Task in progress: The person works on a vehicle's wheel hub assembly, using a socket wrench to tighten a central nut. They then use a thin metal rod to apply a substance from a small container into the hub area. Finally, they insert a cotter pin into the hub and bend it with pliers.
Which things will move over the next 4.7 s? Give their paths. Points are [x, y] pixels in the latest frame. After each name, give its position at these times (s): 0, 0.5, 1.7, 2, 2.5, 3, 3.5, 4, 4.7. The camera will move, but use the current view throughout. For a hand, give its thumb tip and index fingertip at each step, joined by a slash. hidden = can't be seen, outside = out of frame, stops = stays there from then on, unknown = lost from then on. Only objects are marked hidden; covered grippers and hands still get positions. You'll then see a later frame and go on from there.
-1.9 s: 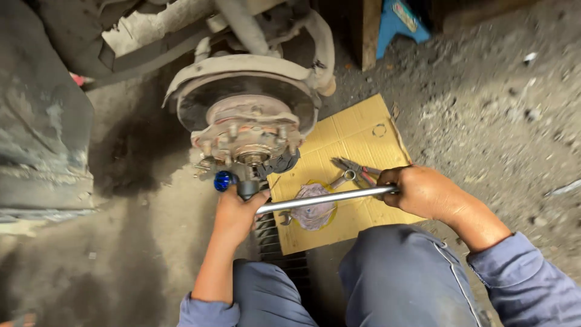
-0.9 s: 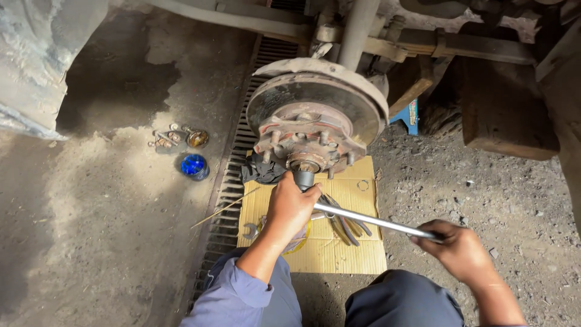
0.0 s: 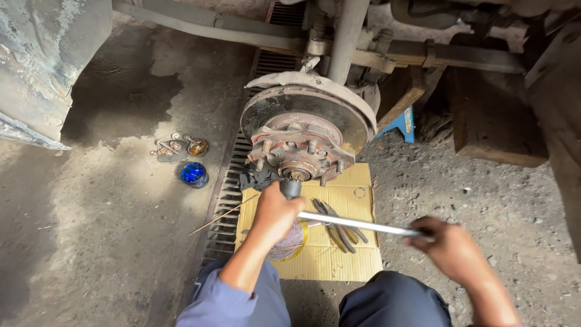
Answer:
long steel socket wrench: [352, 223] [244, 280] [208, 250] [186, 273] [185, 245] [149, 272] [268, 251] [302, 251] [304, 251]
wheel hub with brake disc: [303, 138] [303, 133] [314, 137] [320, 134] [300, 131] stops
left hand: [302, 201]/[294, 196] [246, 233]/[224, 219] [210, 257]/[188, 227] [187, 253]/[175, 228] [187, 250]/[174, 224] [146, 240]/[134, 232] [225, 235]/[225, 237] [270, 242]/[251, 234] [216, 223]/[220, 222]
right hand: [403, 239]/[409, 225] [340, 148]/[339, 168] [349, 150]/[331, 170] [350, 156]/[341, 165] [252, 147]/[297, 110] [343, 149]/[367, 146] [334, 237]/[349, 223] [345, 249]/[355, 233] [333, 268]/[347, 248]

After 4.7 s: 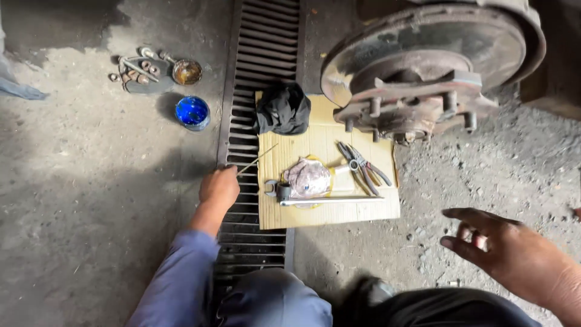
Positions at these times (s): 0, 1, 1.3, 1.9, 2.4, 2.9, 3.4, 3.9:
thin brass-coloured rod: [243, 169] [571, 180] [546, 170] [534, 164] [515, 136] [519, 140] [508, 143] [516, 138]
left hand: [232, 187]/[235, 184] [454, 264]/[427, 239] [398, 230]/[369, 221] [394, 228]/[365, 218] [378, 236]/[358, 220] [386, 242]/[364, 224] [381, 252]/[356, 243] [378, 243]/[362, 232]
right hand: [442, 252]/[441, 225] outside/[578, 179] [535, 170]/[530, 169] [528, 162]/[524, 163] [516, 126]/[509, 142] [508, 137]/[510, 133] [504, 139]/[501, 137] [507, 130]/[506, 129]

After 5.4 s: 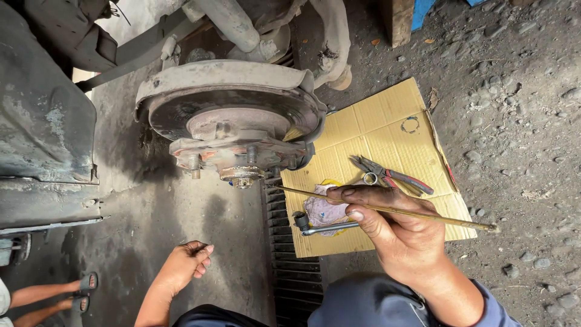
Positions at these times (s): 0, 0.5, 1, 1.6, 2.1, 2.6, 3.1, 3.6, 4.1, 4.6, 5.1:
long steel socket wrench: [345, 226] [345, 226] [345, 226] [345, 226] [345, 226] [345, 226] [336, 224] [345, 236] [324, 222] [337, 213] [345, 200]
thin brass-coloured rod: [381, 208] [372, 196] [338, 211] [159, 198] [271, 196] [263, 172] [270, 193] stops
left hand: [211, 248]/[210, 257] [210, 249]/[210, 257] [229, 269]/[219, 286] [156, 211]/[165, 217] [263, 208]/[267, 211] [267, 175]/[268, 181] [198, 228]/[206, 215] [290, 227]/[295, 243] [260, 205]/[262, 209] [259, 191]/[261, 194] [253, 181]/[261, 193]
right hand: [351, 210]/[345, 197] [339, 201]/[334, 191] [324, 230]/[317, 220] [239, 266]/[215, 249] [384, 256]/[387, 231] [378, 281]/[384, 248] [383, 229]/[379, 214] [374, 248]/[378, 238] [384, 232]/[375, 223] [421, 227]/[425, 221] [544, 162]/[543, 198]

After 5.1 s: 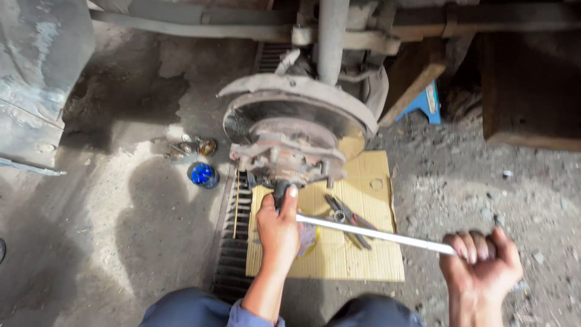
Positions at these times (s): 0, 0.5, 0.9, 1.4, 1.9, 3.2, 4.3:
long steel socket wrench: [368, 233] [384, 251] [375, 232] [365, 266] [358, 260] [343, 239] [338, 228]
left hand: [292, 194]/[289, 206] [281, 195]/[286, 213] [291, 195]/[285, 204] [290, 211]/[294, 229] [280, 209]/[282, 228] [288, 204]/[286, 218] [288, 196]/[286, 207]

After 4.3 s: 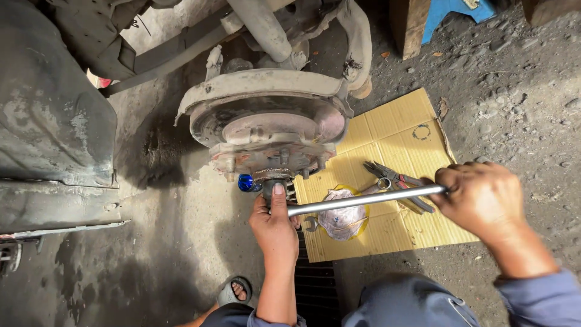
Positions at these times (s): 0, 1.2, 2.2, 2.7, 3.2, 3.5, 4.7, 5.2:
long steel socket wrench: [356, 201] [359, 218] [361, 196] [356, 211] [353, 209] [356, 207] [360, 212] [354, 210]
left hand: [276, 190]/[281, 201] [264, 203]/[271, 217] [266, 189]/[279, 210] [276, 185]/[280, 201] [284, 189]/[282, 201] [289, 191]/[285, 200] [278, 193]/[277, 206] [285, 186]/[282, 198]
right hand: [431, 191]/[444, 191] [440, 207]/[454, 215] [460, 155]/[476, 167] [425, 208]/[435, 199] [418, 210]/[425, 204] [422, 207]/[429, 198] [454, 202]/[465, 203] [414, 203]/[430, 199]

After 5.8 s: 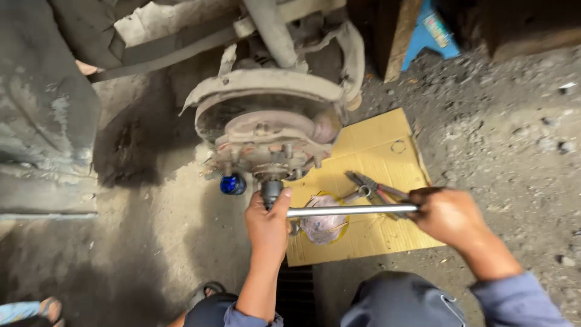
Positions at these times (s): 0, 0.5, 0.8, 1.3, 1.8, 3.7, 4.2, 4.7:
long steel socket wrench: [347, 210] [347, 240] [342, 253] [410, 201] [405, 180] [382, 203] stops
metal cotter pin: hidden hidden hidden hidden hidden hidden [219, 159] [180, 190]
left hand: [288, 195]/[283, 203] [286, 216]/[278, 224] [295, 223]/[286, 226] [267, 262]/[260, 238] [232, 305]/[228, 267] [232, 162]/[232, 161] [223, 160]/[222, 158] [183, 192]/[183, 190]
right hand: [407, 216]/[417, 213] [413, 248]/[423, 242] [393, 270]/[397, 269] [427, 231]/[441, 243] [419, 216]/[429, 218] unknown

